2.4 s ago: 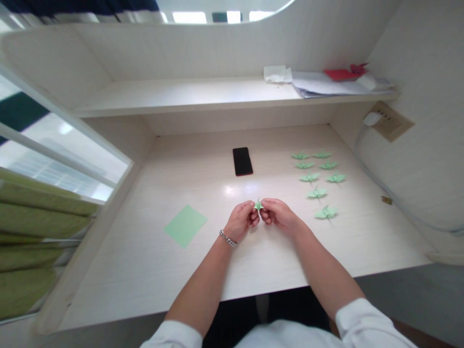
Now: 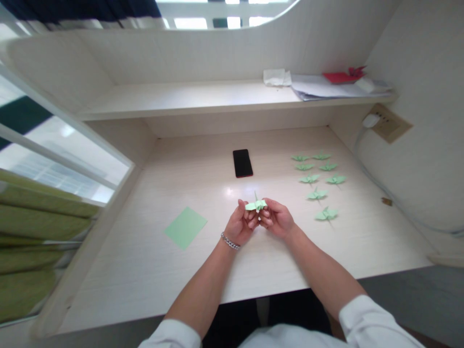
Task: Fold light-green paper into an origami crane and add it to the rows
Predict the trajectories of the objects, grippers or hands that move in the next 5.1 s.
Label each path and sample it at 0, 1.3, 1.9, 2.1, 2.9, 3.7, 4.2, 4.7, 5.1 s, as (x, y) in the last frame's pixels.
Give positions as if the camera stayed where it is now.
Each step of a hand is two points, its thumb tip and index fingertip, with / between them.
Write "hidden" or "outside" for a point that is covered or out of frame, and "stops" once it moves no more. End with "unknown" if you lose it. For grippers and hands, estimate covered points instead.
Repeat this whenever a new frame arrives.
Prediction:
left hand: (241, 200)/(247, 217) (250, 200)/(251, 209) (247, 199)/(251, 209) (247, 199)/(251, 209) (249, 199)/(251, 208) stops
right hand: (266, 200)/(267, 210) (263, 201)/(265, 210) (268, 197)/(268, 210) (269, 196)/(269, 209) (273, 192)/(272, 208) (271, 191)/(271, 200) (270, 192)/(271, 199) (265, 199)/(269, 198) (265, 201)/(265, 202)

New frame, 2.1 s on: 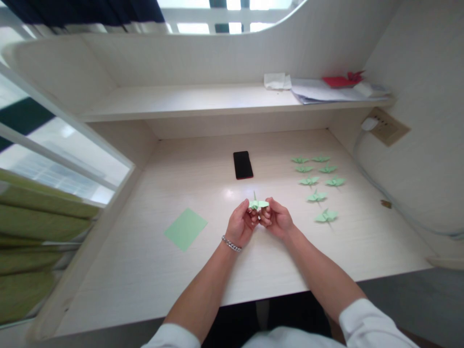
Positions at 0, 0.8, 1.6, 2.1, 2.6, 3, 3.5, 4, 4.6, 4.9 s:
light-green origami crane: (257, 205) (256, 202) (258, 200) (259, 200) (256, 200) (258, 200) (315, 185) (348, 195) (343, 196) (342, 197)
left hand: (248, 200)/(251, 211) (249, 200)/(251, 210) (246, 199)/(250, 208) (242, 199)/(247, 207) (246, 199)/(247, 207) (250, 201)/(250, 207) (255, 205)/(257, 212) (260, 206)/(259, 212) stops
right hand: (269, 198)/(269, 211) (274, 194)/(273, 210) (271, 193)/(271, 201) (270, 194)/(271, 201) (265, 201)/(269, 199) (265, 203)/(265, 203) (319, 194)/(316, 192) (353, 199)/(349, 199) (347, 200)/(343, 200) (348, 201)/(344, 200)

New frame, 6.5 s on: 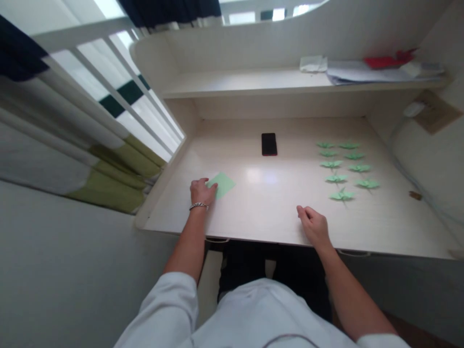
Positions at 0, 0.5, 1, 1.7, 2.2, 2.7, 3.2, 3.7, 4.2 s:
light-green paper sheet: (220, 185) (223, 185) (267, 186) (274, 174) (274, 175) (275, 172) (274, 184) stops
left hand: (216, 185)/(208, 180) (220, 188)/(215, 181) (264, 187)/(264, 189) (268, 179)/(267, 175) (270, 175)/(269, 175) (267, 169)/(267, 173) (263, 179)/(264, 176) (259, 178)/(258, 175) (267, 182)/(266, 177)
right hand: (300, 210)/(301, 221) (299, 209)/(298, 217) (275, 187)/(277, 193) (282, 181)/(278, 179) (282, 176)/(282, 180) (284, 173)/(285, 175) (293, 189)/(285, 187) (296, 188)/(291, 183) (293, 196)/(283, 183)

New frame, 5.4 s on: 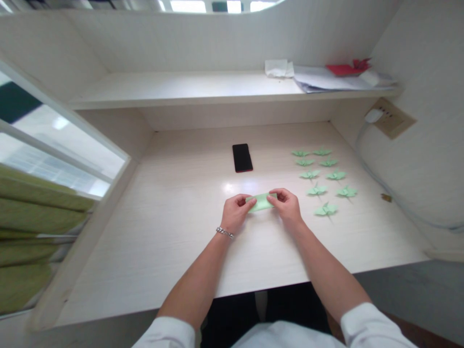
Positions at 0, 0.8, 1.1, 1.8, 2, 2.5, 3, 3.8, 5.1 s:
left hand: (256, 201)/(254, 200) (254, 200)/(251, 196) (252, 199)/(250, 194) (253, 199)/(250, 194) (253, 200)/(249, 192) (252, 200)/(250, 196) (253, 201)/(252, 197) (255, 203)/(253, 199) (250, 197)/(249, 196)
right hand: (269, 197)/(269, 193) (267, 199)/(266, 196) (265, 197)/(262, 193) (266, 197)/(263, 193) (266, 197)/(263, 193) (265, 198)/(263, 193) (264, 200)/(262, 192) (264, 201)/(260, 198) (257, 199)/(259, 203)

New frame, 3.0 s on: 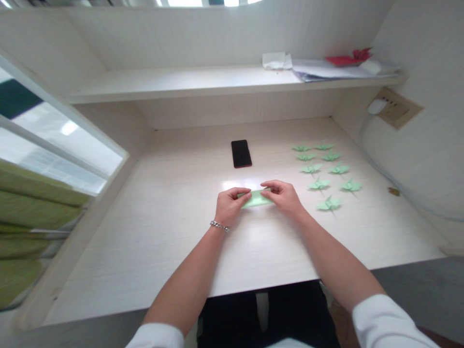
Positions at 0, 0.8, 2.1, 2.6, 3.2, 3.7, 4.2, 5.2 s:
right hand: (262, 194)/(261, 186) (262, 196)/(258, 192) (255, 193)/(258, 198) (257, 193)/(262, 198) (263, 187)/(264, 190) (264, 185)/(265, 188) (259, 191)/(261, 194) (264, 186)/(265, 192)

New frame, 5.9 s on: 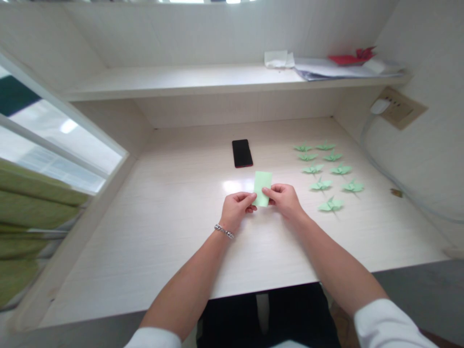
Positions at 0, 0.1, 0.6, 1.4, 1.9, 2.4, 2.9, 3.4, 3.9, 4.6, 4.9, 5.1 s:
light-green paper sheet: (262, 189) (262, 189) (262, 190) (262, 190) (263, 189) (263, 189) (260, 188) (254, 184) (255, 200) (258, 211) (249, 202) (254, 205)
left hand: (257, 196)/(257, 199) (258, 197)/(257, 199) (259, 198)/(256, 200) (259, 199)/(257, 201) (256, 197)/(256, 200) (257, 197)/(257, 199) (258, 198)/(255, 199) (254, 194)/(250, 196) (250, 194)/(247, 194) (256, 202)/(254, 201) (247, 196)/(245, 194) (250, 198)/(248, 195)
right hand: (263, 190)/(266, 196) (263, 190)/(266, 196) (263, 191)/(265, 196) (259, 196)/(260, 197) (261, 194)/(261, 196) (260, 195)/(261, 196) (261, 189)/(264, 197) (258, 193)/(262, 200) (263, 192)/(265, 196) (263, 203)/(259, 206) (274, 195)/(272, 198) (263, 196)/(260, 196)

